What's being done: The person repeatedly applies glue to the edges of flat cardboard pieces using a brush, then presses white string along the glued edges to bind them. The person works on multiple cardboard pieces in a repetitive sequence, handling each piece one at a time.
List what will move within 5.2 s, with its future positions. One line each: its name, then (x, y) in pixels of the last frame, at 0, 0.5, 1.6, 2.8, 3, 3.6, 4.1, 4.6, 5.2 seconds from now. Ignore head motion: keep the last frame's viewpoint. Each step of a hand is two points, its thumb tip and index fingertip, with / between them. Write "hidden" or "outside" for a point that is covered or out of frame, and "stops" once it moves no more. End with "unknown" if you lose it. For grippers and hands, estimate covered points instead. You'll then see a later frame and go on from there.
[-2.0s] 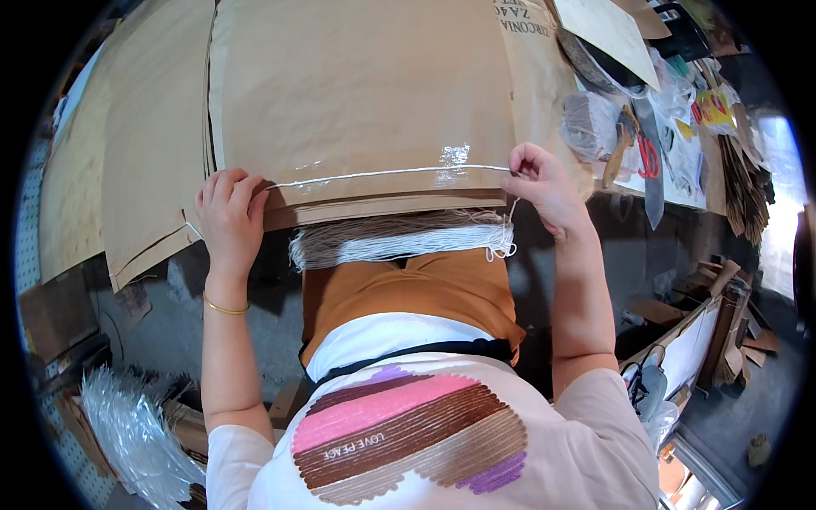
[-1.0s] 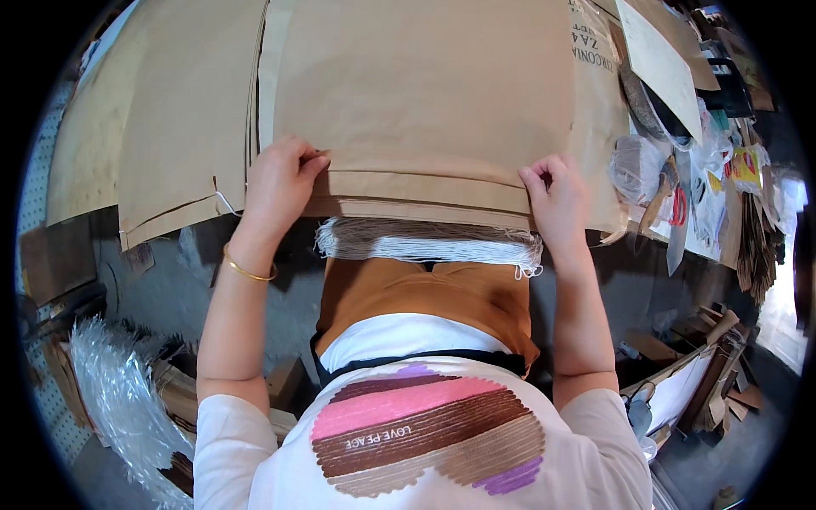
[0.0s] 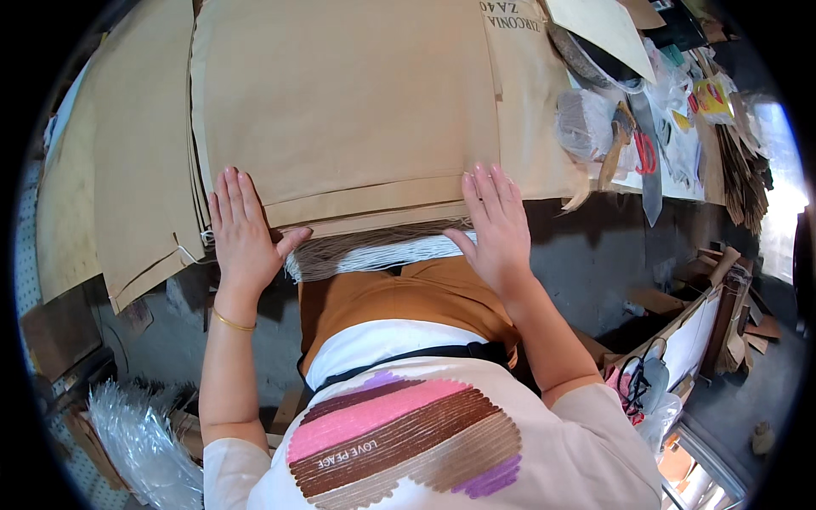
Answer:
brown paper sheet: (347, 92) (347, 92) (320, 30) (123, 155) (131, 161) stops
white string: (480, 173) (480, 173) (501, 209) (206, 237) (186, 251) stops
white string: hidden hidden hidden hidden hidden hidden (333, 238) (354, 238) (355, 241)
wooden glue brush: (615, 149) (615, 149) (615, 149) (615, 149) (615, 149) (643, 171) (291, 192) (454, 160) (426, 175)
right hand: (452, 228)/(467, 176) (450, 231)/(458, 202) (521, 176)/(523, 152) (202, 248)/(204, 223) (385, 255)/(368, 241) (647, 166)/(653, 165) (279, 185)/(284, 189) (446, 140)/(462, 156) (404, 165)/(410, 167)

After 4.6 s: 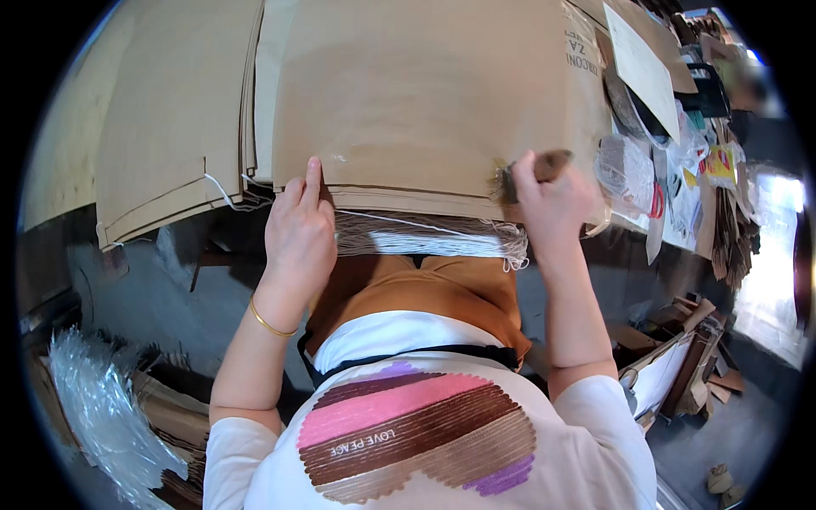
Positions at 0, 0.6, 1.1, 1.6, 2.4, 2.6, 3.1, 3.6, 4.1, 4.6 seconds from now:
brown paper sheet: (418, 87) (418, 87) (418, 87) (418, 87) (418, 87) (418, 87) (417, 74) (419, 73) (430, 62) (435, 29)
white string: (402, 223) (403, 226) (415, 224) (388, 305) (435, 166) (437, 169) (420, 170) (481, 177) (534, 186) (568, 228)
wooden glue brush: (530, 173) (506, 179) (662, 175) (640, 187) stops
left hand: (317, 223)/(316, 217) (310, 221)/(308, 223) (312, 219)/(307, 223) (342, 296)/(339, 297) (302, 166)/(301, 158) (302, 165)/(311, 151) (320, 201)/(327, 161) (337, 156)/(327, 142) (332, 175)/(295, 124) (303, 180)/(295, 177)
right hand: (526, 154)/(535, 171) (488, 165)/(490, 169) (667, 180)/(660, 169) (473, 298)/(462, 282) (538, 191)/(548, 185) (534, 202)/(553, 195) (521, 188)/(525, 182) (499, 163)/(508, 141) (526, 184)/(561, 165) (572, 205)/(570, 182)

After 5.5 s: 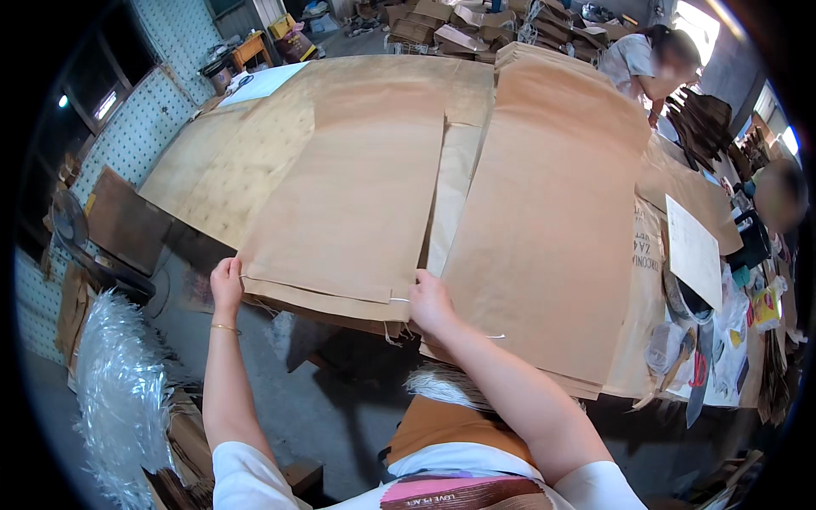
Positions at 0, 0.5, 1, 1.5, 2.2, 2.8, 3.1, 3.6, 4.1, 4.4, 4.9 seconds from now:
brown paper sheet: (351, 198) (379, 217) stops
white string: (400, 300) (387, 320) stops
white string: hidden hidden hidden hidden hidden (498, 388) (504, 389) (524, 395) (524, 411) (538, 347) (538, 349)
wooden glue brush: (676, 363) (676, 363) (715, 341) (714, 302) (559, 373) (524, 348) (607, 361) (690, 357) (670, 367) stops
left hand: (235, 261)/(237, 265) (423, 303)/(414, 273) (436, 300)/(429, 271) (454, 405)/(457, 399) (445, 392)/(445, 384) (446, 378)/(448, 370) (442, 378)/(445, 370) (453, 373)/(449, 375) (452, 375)/(455, 374) (455, 326)/(455, 323) (449, 339)/(461, 329)
right hand: (409, 290)/(411, 280) (665, 371)/(666, 353) (707, 338)/(710, 337) (714, 289)/(714, 303) (550, 374)/(554, 357) (517, 350)/(520, 342) (599, 356)/(602, 360) (687, 358)/(691, 348) (579, 432)/(575, 430) (608, 367)/(608, 364) (596, 374)/(614, 373)

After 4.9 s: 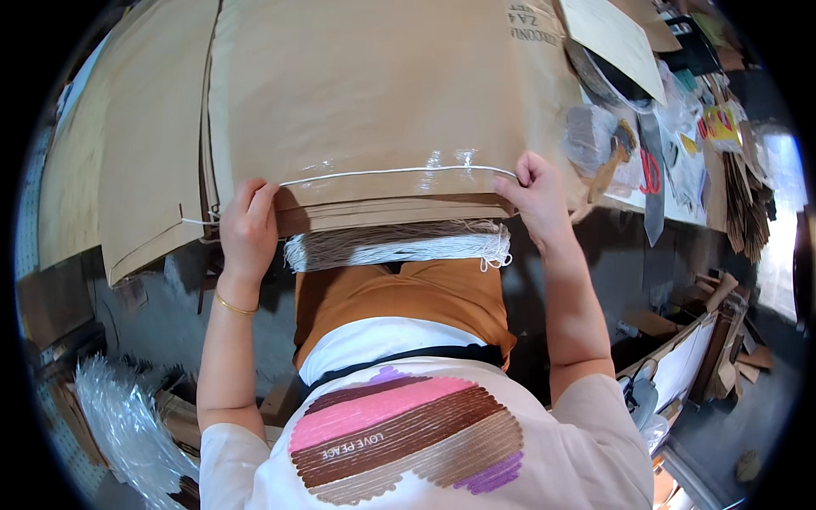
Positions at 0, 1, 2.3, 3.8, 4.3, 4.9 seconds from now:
brown paper sheet: (372, 87) (372, 87) (372, 87) (372, 87) (372, 87) (376, 45)
white string: (395, 170) (506, 174) (506, 174) (506, 174) (506, 174) (540, 203)
left hand: (272, 203)/(277, 185) (365, 220)/(334, 154) (270, 190)/(242, 158) unknown
right hand: (496, 184)/(523, 179) (374, 210)/(381, 153) (508, 172)/(520, 165) (505, 173)/(519, 171) (506, 173)/(522, 165) (548, 191)/(545, 162)

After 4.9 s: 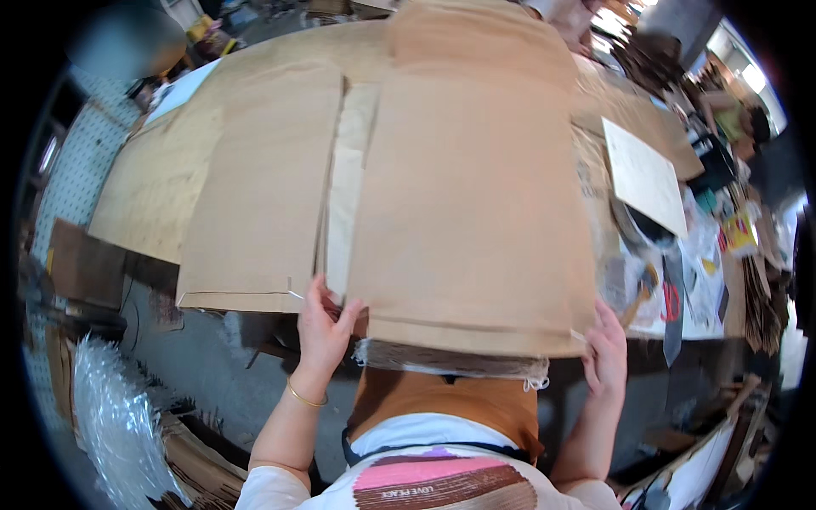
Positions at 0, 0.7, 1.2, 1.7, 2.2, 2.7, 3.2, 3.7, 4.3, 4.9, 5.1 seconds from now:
brown paper sheet: (472, 198) (246, 193) (289, 212) stops
white string: (578, 335) (313, 285) (299, 295) stops
white string: hidden hidden hidden hidden (428, 351) (443, 349) (442, 351) (454, 349) (429, 397) (465, 303) (467, 306)
wooden glue brush: (639, 297) (639, 297) (639, 297) (646, 339) (435, 295) (538, 303) (505, 309) (636, 291) (647, 289) stops
left hand: (363, 305)/(341, 284) (170, 279)/(174, 284) (331, 354)/(329, 353) (406, 373)/(407, 372) (377, 345)/(378, 331) (373, 345)/(375, 330) (369, 342)/(373, 331) (368, 346)/(372, 337) (383, 377)/(376, 379) (362, 296)/(360, 294) (362, 297)/(360, 295)
right hand: (584, 325)/(583, 302) (322, 275)/(322, 259) (643, 313)/(638, 283) (639, 324)/(640, 329) (425, 286)/(434, 296) (520, 290)/(530, 304) (494, 301)/(496, 307) (651, 285)/(645, 278) (482, 405)/(473, 393) (549, 314)/(552, 312) (555, 314)/(559, 313)

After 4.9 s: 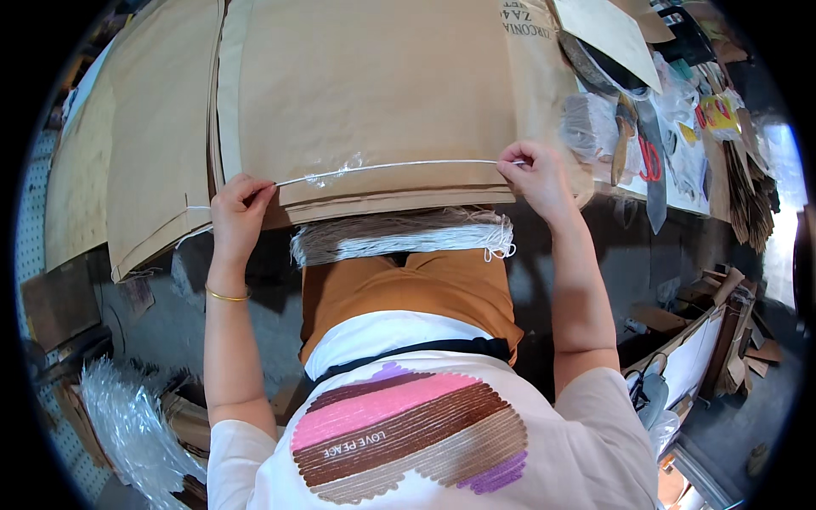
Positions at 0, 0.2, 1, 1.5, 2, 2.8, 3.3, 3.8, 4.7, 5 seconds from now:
brown paper sheet: (375, 83) (375, 83) (357, 80) (354, 61) (354, 61) (146, 123) (158, 132) stops
white string: (386, 163) (389, 165) (364, 170) (504, 167) (391, 175) (251, 203) (193, 220) stops
wooden glue brush: (622, 143) (622, 143) (622, 143) (622, 143) (622, 143) (622, 143) (622, 143) (659, 99) (653, 70) (392, 188)
left hand: (268, 186)/(266, 185) (268, 188)/(264, 186) (294, 207)/(289, 177) (364, 201)/(341, 148) (303, 188)/(262, 151) (102, 251)/(110, 252) (130, 256)/(123, 253) (347, 259)/(348, 250) (320, 274)/(329, 262) (284, 261)/(282, 247)
right hand: (501, 166)/(504, 165) (508, 166)/(513, 165) (484, 158)/(486, 155) (373, 199)/(374, 145) (496, 159)/(516, 133) (241, 176)/(238, 156) (568, 150)/(559, 134) (665, 97)/(664, 101) (668, 48)/(669, 57) (377, 196)/(374, 170)

